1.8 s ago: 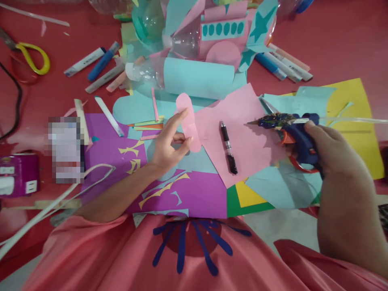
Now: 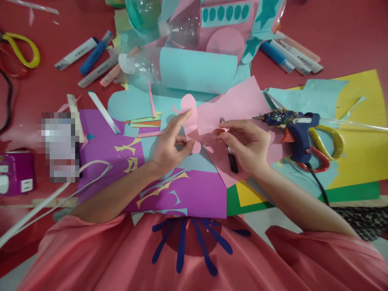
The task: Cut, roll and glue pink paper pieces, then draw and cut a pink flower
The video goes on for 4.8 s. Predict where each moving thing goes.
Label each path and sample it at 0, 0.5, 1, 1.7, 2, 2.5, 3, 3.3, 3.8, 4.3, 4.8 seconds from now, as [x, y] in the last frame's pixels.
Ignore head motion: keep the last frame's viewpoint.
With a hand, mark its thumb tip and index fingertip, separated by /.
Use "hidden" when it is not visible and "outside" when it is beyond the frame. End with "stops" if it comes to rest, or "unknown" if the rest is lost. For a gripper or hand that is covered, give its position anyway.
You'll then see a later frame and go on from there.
rounded pink paper strip: [191, 124] [191, 118] [189, 117] [189, 117] [189, 116] [190, 117] [190, 117] [191, 118] [195, 117] [188, 132] [197, 138]
folded pink paper piece: [217, 132] [203, 134] [198, 138] [197, 136] [197, 135] [197, 135] [196, 135] [197, 135] [199, 136] [198, 142] [203, 147]
black pen: [230, 150] [230, 150] [230, 150] [230, 150] [230, 150] [230, 150] [230, 150] [230, 150] [230, 150] [230, 150] [227, 123]
left hand: [197, 143]/[194, 111] [196, 143]/[195, 112] [193, 142]/[191, 109] [191, 141]/[192, 108] [189, 140]/[192, 108] [189, 140]/[192, 109] [190, 141]/[192, 110] [190, 141]/[195, 111] [191, 141]/[189, 108] [193, 130]/[187, 123] [195, 135]/[192, 127]
right hand: [218, 134]/[214, 129] [211, 140]/[206, 138] [206, 147]/[203, 138] [207, 148]/[203, 136] [206, 148]/[203, 135] [206, 148]/[203, 136] [207, 147]/[203, 137] [208, 146]/[204, 136] [212, 143]/[204, 136] [212, 143]/[200, 147] [215, 143]/[201, 145]

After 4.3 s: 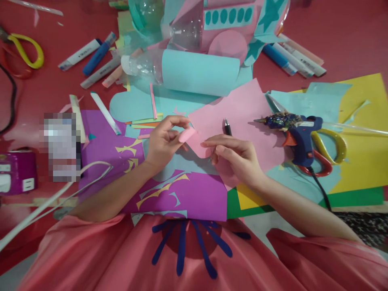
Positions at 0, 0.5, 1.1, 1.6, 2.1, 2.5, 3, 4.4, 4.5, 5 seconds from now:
rounded pink paper strip: [189, 134] [198, 140] [201, 143] [201, 141] [200, 148] [203, 153] stops
folded pink paper piece: [199, 145] [205, 149] [207, 148] [209, 143] [202, 153] [204, 159] [200, 158] [205, 159] stops
black pen: [227, 127] [229, 126] [232, 127] [235, 124] [237, 131] stops
left hand: [194, 132]/[188, 125] [197, 137]/[193, 129] [199, 139]/[189, 137] [196, 141]/[185, 132] [197, 143]/[191, 144] [204, 153]/[198, 156] [204, 151]/[199, 156] [204, 152]/[200, 156] [204, 153]/[199, 157] [203, 152]/[198, 159]
right hand: [213, 146]/[202, 149] [216, 146]/[202, 148] [215, 149]/[204, 150] [211, 146]/[211, 140] [201, 160]/[211, 163] [203, 153]/[207, 157] [205, 151]/[205, 154] stops

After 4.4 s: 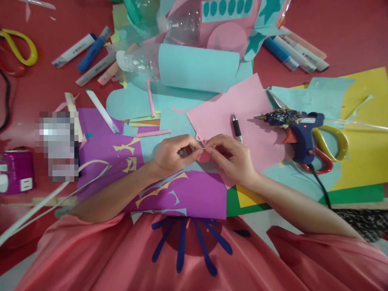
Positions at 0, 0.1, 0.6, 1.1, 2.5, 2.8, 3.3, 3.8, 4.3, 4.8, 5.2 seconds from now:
left hand: [203, 150]/[198, 154] [203, 151]/[198, 155] [202, 151]/[197, 157] [197, 145]/[194, 151] [203, 152]/[205, 141] [203, 149]/[201, 142] [196, 153]/[205, 146] [202, 140]/[197, 146] [205, 147]/[198, 147] [209, 147]/[192, 146] [206, 147]/[193, 134]
right hand: [206, 148]/[204, 153] [206, 148]/[204, 153] [205, 149]/[203, 153] [206, 143]/[208, 148] [209, 141]/[215, 152] [197, 154]/[208, 158] [203, 150]/[216, 160] [202, 157]/[213, 162] [202, 148]/[206, 147] [204, 144]/[212, 151] [200, 150]/[214, 154]

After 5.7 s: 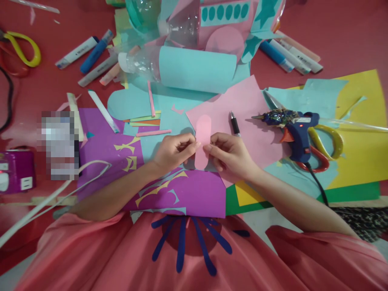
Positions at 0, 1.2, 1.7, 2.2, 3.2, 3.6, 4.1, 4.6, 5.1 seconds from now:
rounded pink paper strip: [202, 142] [202, 142] [203, 142] [202, 142] [200, 144] [204, 148] [205, 151] [211, 151] [206, 143]
left hand: [209, 143]/[191, 154] [211, 144]/[192, 156] [211, 145]/[193, 153] [209, 147]/[193, 151] [196, 143]/[193, 132] [202, 148]/[202, 145] [194, 143]/[202, 147] [192, 149]/[204, 153] [203, 150]/[203, 146]
right hand: [200, 148]/[212, 154] [204, 142]/[211, 151] [200, 145]/[214, 151] [202, 144]/[211, 150] [200, 148]/[209, 153] [204, 142]/[211, 145] [206, 147]/[203, 140] [207, 142]/[210, 139] [206, 148]/[206, 145]

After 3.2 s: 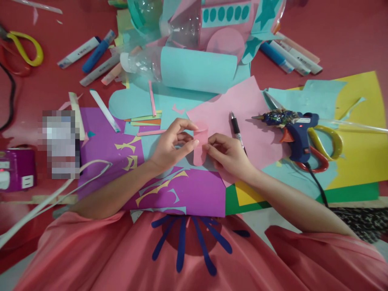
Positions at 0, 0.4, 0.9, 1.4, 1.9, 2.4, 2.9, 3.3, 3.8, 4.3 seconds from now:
rounded pink paper strip: [201, 144] [205, 147] [206, 150] [211, 150] [206, 143] [202, 147] [200, 150] [199, 150] [201, 148] [203, 145]
left hand: [197, 142]/[194, 132] [203, 148]/[202, 144] [195, 143]/[202, 146] [193, 148]/[204, 152] [203, 150]/[203, 146] [203, 149]/[194, 145] [210, 149]/[205, 149] [209, 148]/[203, 150] [209, 148]/[198, 156] [209, 148]/[198, 155]
right hand: [200, 148]/[209, 153] [204, 141]/[211, 145] [207, 146]/[203, 139] [207, 142]/[210, 139] [206, 147]/[206, 145] [209, 141]/[214, 134] [208, 139]/[214, 144] [211, 137]/[215, 147] [214, 135]/[218, 145] [213, 134]/[218, 145]

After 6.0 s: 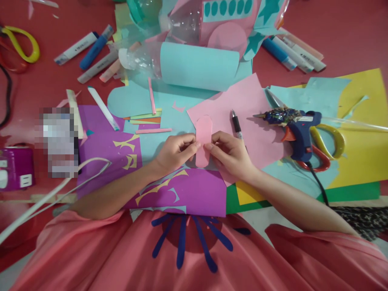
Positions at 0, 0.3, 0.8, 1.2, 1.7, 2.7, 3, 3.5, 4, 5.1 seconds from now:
rounded pink paper strip: [203, 141] [204, 141] [203, 142] [203, 145] [204, 143] [207, 138] [207, 138] [206, 140] [212, 142] [218, 144]
left hand: [200, 145]/[190, 155] [200, 144]/[192, 151] [200, 144]/[193, 151] [202, 146]/[194, 153] [208, 144]/[196, 153] [188, 130]/[185, 124] [188, 132]/[186, 125] [197, 142]/[205, 129] [205, 160]/[216, 130] [210, 168]/[217, 130]
right hand: [200, 145]/[211, 151] [201, 144]/[214, 151] [202, 143]/[212, 151] [201, 145]/[211, 155] [202, 144]/[208, 150] [211, 138]/[214, 144] [210, 138]/[213, 145] [209, 139]/[213, 145] [211, 136]/[212, 143] [211, 138]/[212, 141]

